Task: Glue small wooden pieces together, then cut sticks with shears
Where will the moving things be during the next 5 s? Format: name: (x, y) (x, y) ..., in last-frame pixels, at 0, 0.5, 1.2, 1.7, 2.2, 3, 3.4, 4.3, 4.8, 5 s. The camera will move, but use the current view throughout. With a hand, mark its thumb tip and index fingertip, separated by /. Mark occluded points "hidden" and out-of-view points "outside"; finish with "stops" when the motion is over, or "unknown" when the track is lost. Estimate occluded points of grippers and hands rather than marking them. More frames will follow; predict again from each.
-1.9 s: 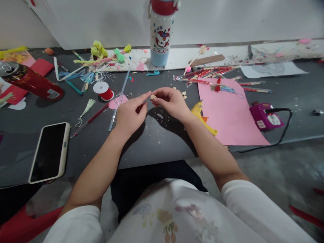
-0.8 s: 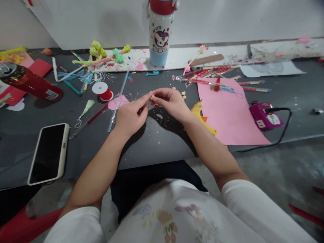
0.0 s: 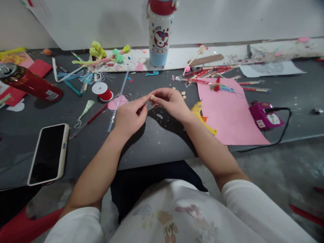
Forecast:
left hand: (145, 106)/(151, 95) (145, 107)/(152, 95) (145, 105)/(149, 95) (150, 104)/(149, 94) (148, 103)/(148, 96) (147, 103)/(149, 99) (147, 104)/(150, 102) (147, 102)/(148, 99) (150, 103)/(150, 102) (152, 104)/(147, 105)
right hand: (150, 98)/(149, 97) (150, 99)/(149, 97) (150, 99)/(148, 98) (152, 99)/(147, 99) (150, 102)/(147, 99) (150, 103)/(146, 98) (151, 103)/(147, 101) (150, 104)/(148, 99) (150, 104)/(151, 102) (151, 104)/(148, 104)

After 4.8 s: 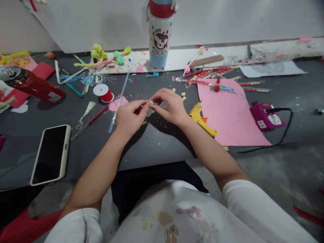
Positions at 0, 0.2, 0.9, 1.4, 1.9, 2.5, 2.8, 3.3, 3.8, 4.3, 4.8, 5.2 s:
small glued wooden block: (151, 103) (150, 102) (147, 100) (140, 97) (142, 100) (145, 103) (145, 103) (145, 104) (145, 103) (147, 104) (149, 105) (150, 107)
small wooden piece: hidden hidden hidden (172, 99) (172, 99) hidden hidden hidden (171, 97) (157, 102) (153, 104) (154, 106)
left hand: (150, 104)/(150, 103) (152, 105)/(148, 106) (149, 101)/(149, 101) (139, 95)/(141, 99) (142, 95)/(143, 102) (147, 106)/(146, 101) (146, 106)/(146, 101) (144, 107)/(147, 102) (145, 107)/(147, 102) (148, 107)/(148, 103) (151, 107)/(151, 103) (153, 108)/(151, 105)
right hand: (150, 105)/(151, 103) (151, 105)/(149, 105) (156, 97)/(154, 95) (180, 74)/(175, 72) (182, 79)/(179, 79) (172, 97)/(175, 98) (172, 99)/(173, 101) (173, 98)/(174, 99) (172, 99)/(172, 98) (156, 104)/(154, 101) (155, 106)/(151, 105) (155, 106)/(153, 107)

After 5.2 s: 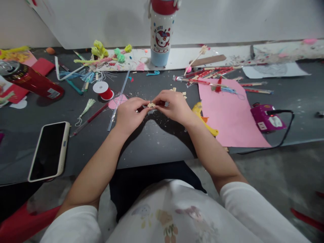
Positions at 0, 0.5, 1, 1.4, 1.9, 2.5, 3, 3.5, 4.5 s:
small glued wooden block: (150, 105) (150, 107) (151, 106) (151, 107) (150, 106) (146, 106) (149, 109) (149, 109) (143, 99)
small wooden piece: (153, 105) (154, 108) (154, 109) (155, 108) (154, 107) (155, 106) (152, 109) (152, 110) (157, 96)
left hand: (153, 107)/(151, 104) (150, 109)/(152, 105) (150, 110)/(153, 105) (149, 110)/(152, 106) (148, 109)/(152, 106) (145, 109)/(145, 107) (148, 112)/(150, 109) (149, 113)/(149, 110) (145, 100)/(147, 99)
right hand: (155, 105)/(153, 106) (156, 109)/(155, 109) (155, 110)/(156, 109) (156, 109)/(156, 109) (156, 108)/(155, 107) (157, 107)/(156, 106) (154, 111)/(154, 110) (154, 112)/(153, 111) (155, 96)/(152, 95)

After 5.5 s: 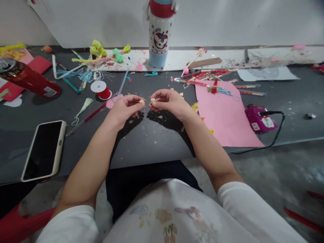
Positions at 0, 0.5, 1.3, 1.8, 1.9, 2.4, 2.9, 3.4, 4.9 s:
small glued wooden block: (142, 101) (146, 103) (147, 107) (147, 109) stops
small wooden piece: (153, 101) (150, 103) (151, 108) (151, 110) stops
left hand: (146, 105)/(145, 101) (148, 106)/(148, 101) (147, 109)/(149, 105) (147, 112)/(150, 109) (147, 113)/(150, 109) (148, 114)/(148, 112) (148, 114)/(149, 113) (147, 115)/(147, 113) (147, 112)/(146, 112)
right hand: (150, 104)/(151, 100) (148, 109)/(149, 103) (148, 111)/(150, 108) (149, 114)/(151, 111) (150, 114)/(151, 111) (151, 117)/(151, 113) (152, 117)/(152, 113) (151, 117)/(152, 114) (152, 114)/(151, 112)

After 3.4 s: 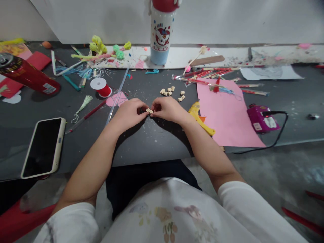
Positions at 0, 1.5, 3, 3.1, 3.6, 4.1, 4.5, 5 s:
right hand: (152, 115)/(152, 112) (152, 112)/(152, 111) (152, 107)/(151, 106) stops

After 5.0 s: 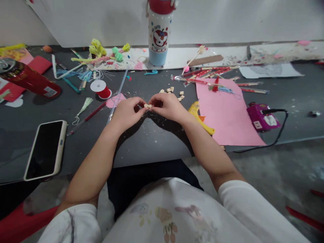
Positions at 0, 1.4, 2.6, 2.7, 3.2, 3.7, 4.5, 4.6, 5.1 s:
small wooden piece: (149, 106) (168, 97) (162, 102) (160, 102) (159, 106) stops
small wooden piece: hidden (164, 94) (164, 94) (164, 94) (164, 94) (162, 98) (160, 100) stops
small wooden piece: hidden hidden hidden hidden (169, 94) (167, 94) (165, 95) (162, 97) (160, 99)
right hand: (151, 109)/(150, 107) (172, 99)/(167, 97) (165, 102)/(163, 101) (161, 103)/(161, 102) (176, 97)/(169, 93) (167, 99)/(162, 97) (173, 98)/(166, 95) (170, 99)/(163, 96) (175, 95)/(170, 86)

